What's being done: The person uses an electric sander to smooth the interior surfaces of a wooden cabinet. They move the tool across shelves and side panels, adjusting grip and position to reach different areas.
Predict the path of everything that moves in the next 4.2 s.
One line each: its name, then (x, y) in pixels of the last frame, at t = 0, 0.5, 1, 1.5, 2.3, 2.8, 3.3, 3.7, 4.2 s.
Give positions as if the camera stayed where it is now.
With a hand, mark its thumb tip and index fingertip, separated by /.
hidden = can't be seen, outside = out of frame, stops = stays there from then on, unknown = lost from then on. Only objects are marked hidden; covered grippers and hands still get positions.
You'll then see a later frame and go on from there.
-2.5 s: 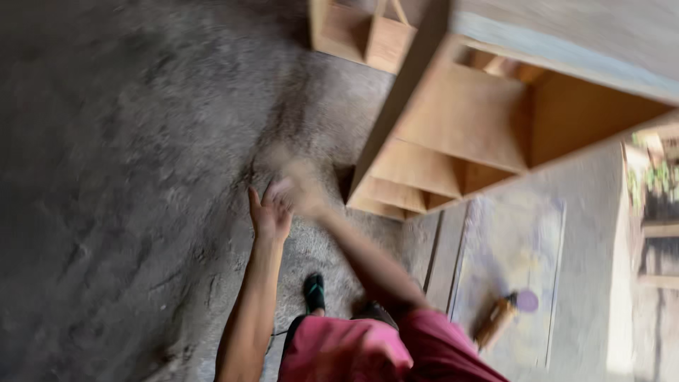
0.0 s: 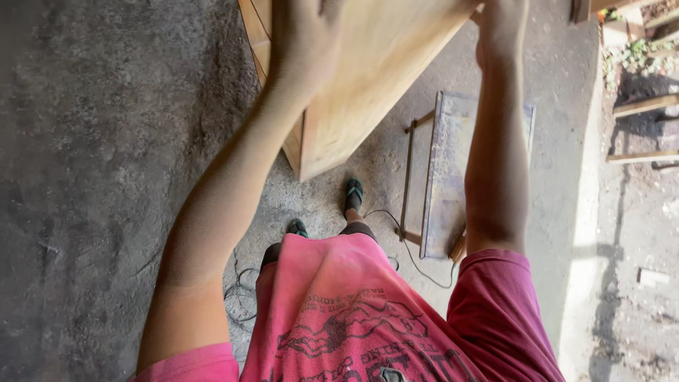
wooden cabinet with shelves: (355, 64) (334, 44) outside outside (429, 86) (421, 91) (467, 96) (415, 72) (395, 64)
right hand: outside (425, 78)/(433, 65) (357, 152)/(379, 120) (357, 123)/(384, 96) (563, 121)/(582, 117) (528, 131)/(557, 120) (556, 144)/(595, 137) (543, 105)/(554, 106) (470, 226)/(500, 224)

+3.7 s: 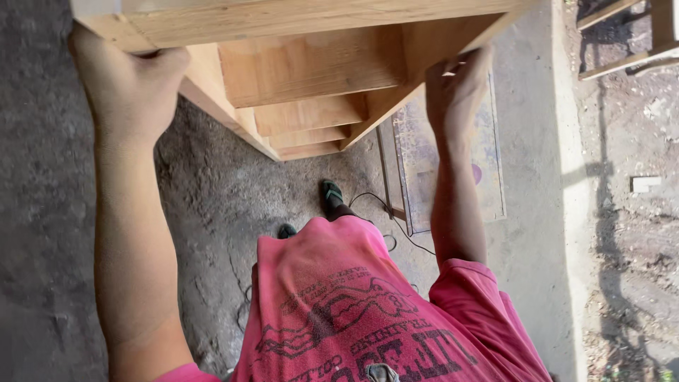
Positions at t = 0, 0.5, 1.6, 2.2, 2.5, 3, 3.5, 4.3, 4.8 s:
wooden cabinet with shelves: (308, 64) (289, 89) outside stops
orange electric disc sander: (476, 177) (476, 177) (476, 177) (476, 177) (476, 177) (476, 177) (476, 177) (476, 206) (465, 190)
left hand: (159, 55)/(154, 36) (182, 72)/(156, 49) (257, 258)/(240, 249) (491, 266)/(499, 256) outside outside outside (315, 337)/(293, 325) outside/(293, 377)
right hand: (446, 59)/(457, 57) (428, 198)/(459, 183) (467, 273)/(477, 260) (471, 244)/(494, 247) (469, 255)/(489, 260) (468, 235)/(487, 236) (469, 233)/(487, 234) (447, 221)/(469, 212) (442, 198)/(459, 198)

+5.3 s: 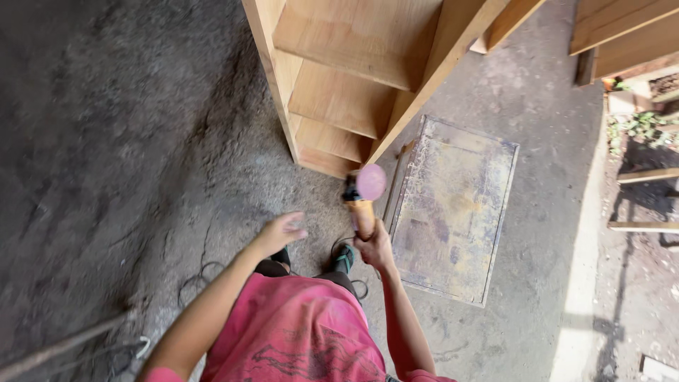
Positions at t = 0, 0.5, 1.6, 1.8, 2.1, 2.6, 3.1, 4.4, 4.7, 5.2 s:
orange electric disc sander: (362, 207) (278, 169) (379, 112) (366, 101) (347, 75) (316, 43) (312, 41) (331, 30) (333, 23) (325, 37)
left hand: (303, 235)/(300, 214) (294, 187)/(302, 170) (363, 205)/(370, 193) (369, 193)/(373, 181) (364, 173)/(367, 154) (339, 126)/(316, 65) (338, 125)/(311, 61) (343, 110)/(325, 47) (343, 103)/(326, 41) (335, 139)/(315, 78)
right hand: (355, 239)/(366, 227) (289, 217)/(305, 175) (366, 148)/(361, 139) (356, 139)/(356, 134) (338, 116)/(350, 105) (323, 91)/(336, 85) (322, 86)/(333, 84) (327, 68)/(335, 72) (327, 60)/(337, 66) (318, 96)/(334, 94)

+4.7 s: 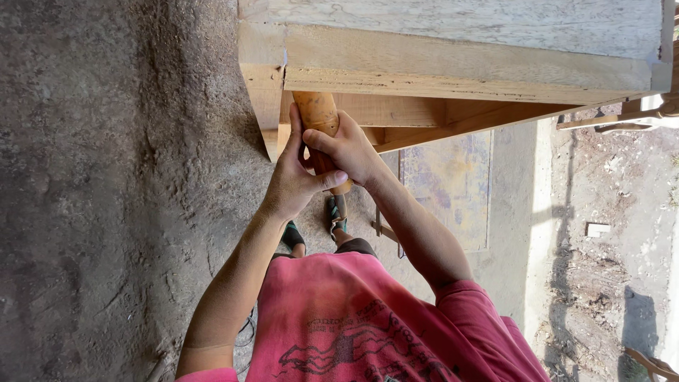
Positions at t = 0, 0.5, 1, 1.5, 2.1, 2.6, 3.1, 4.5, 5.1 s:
orange electric disc sander: (318, 119) (320, 144) (324, 123) (321, 136) (318, 162) (314, 131) (315, 125) (319, 160) (339, 175)
left hand: (347, 178)/(292, 105) (357, 222)/(298, 151) (355, 191)/(298, 116) (352, 201)/(293, 128) (359, 240)/(296, 174) (355, 213)/(292, 141) (352, 203)/(290, 133) (365, 239)/(298, 170) (378, 256)/(315, 186)
right hand: (307, 133)/(313, 125) (316, 178)/(323, 159) (315, 147)/(319, 132) (311, 157)/(317, 143) (316, 205)/(321, 178) (312, 172)/(318, 150) (310, 162)/(315, 141) (319, 202)/(323, 176) (336, 217)/(339, 191)

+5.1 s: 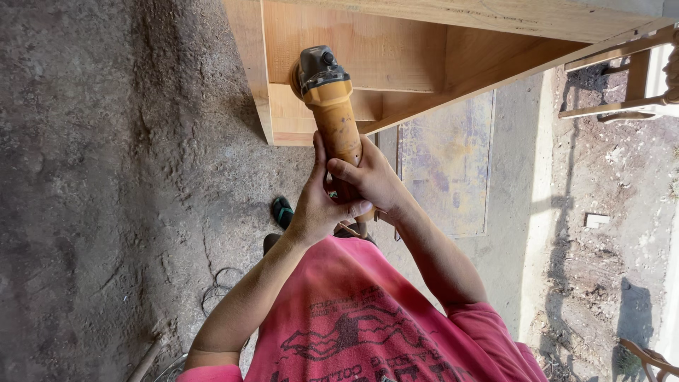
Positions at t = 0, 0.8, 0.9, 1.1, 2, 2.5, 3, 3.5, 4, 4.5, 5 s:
orange electric disc sander: (334, 122) (366, 122) (367, 121) (367, 122) (343, 143) (309, 128) (337, 103) (341, 64) (361, 37) (395, 31) (417, 43)
left hand: (370, 204)/(311, 134) (395, 207)/(343, 131) (397, 206)/(343, 131) (390, 205)/(343, 127) (353, 236)/(319, 147) (328, 215)/(288, 135) (340, 184)/(316, 101) (332, 146)/(320, 61) (346, 100)/(350, 27) (384, 88)/(388, 21) (400, 105)/(400, 38)
right hand: (330, 163)/(335, 142) (360, 160)/(365, 144) (361, 160)/(368, 146) (356, 158)/(361, 141) (330, 185)/(341, 159) (302, 171)/(314, 146) (322, 132)/(335, 117) (319, 93)/(336, 86) (335, 51)/(348, 58) (367, 41)/(376, 51) (390, 59)/(394, 66)

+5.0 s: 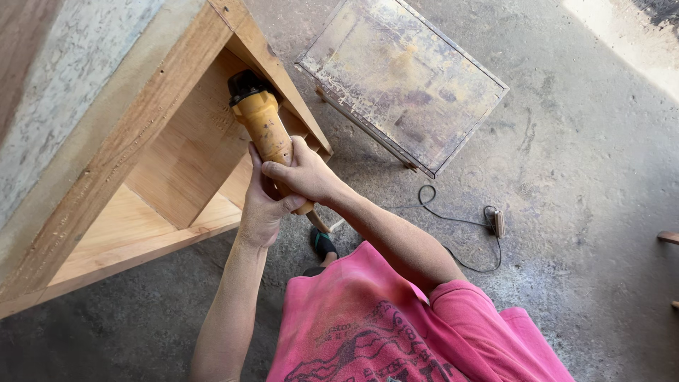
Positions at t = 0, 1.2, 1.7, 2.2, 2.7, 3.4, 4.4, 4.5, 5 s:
orange electric disc sander: (265, 129) (283, 112) (283, 118) (278, 122) (249, 163) (213, 233) (193, 242) (184, 251) (178, 255)
left hand: (306, 197)/(255, 141) (318, 181)/(274, 119) (321, 189)/(272, 127) (316, 193)/(269, 134) (306, 222)/(250, 169) (286, 267)/(212, 246) (258, 270)/(199, 250) (253, 274)/(189, 260) (243, 276)/(178, 268)
right hand: (266, 168)/(283, 145) (277, 151)/(294, 132) (279, 157)/(296, 136) (275, 162)/(293, 142) (262, 197)/(277, 167) (235, 261)/(234, 230) (215, 263)/(214, 238) (207, 271)/(208, 245) (198, 272)/(203, 248)

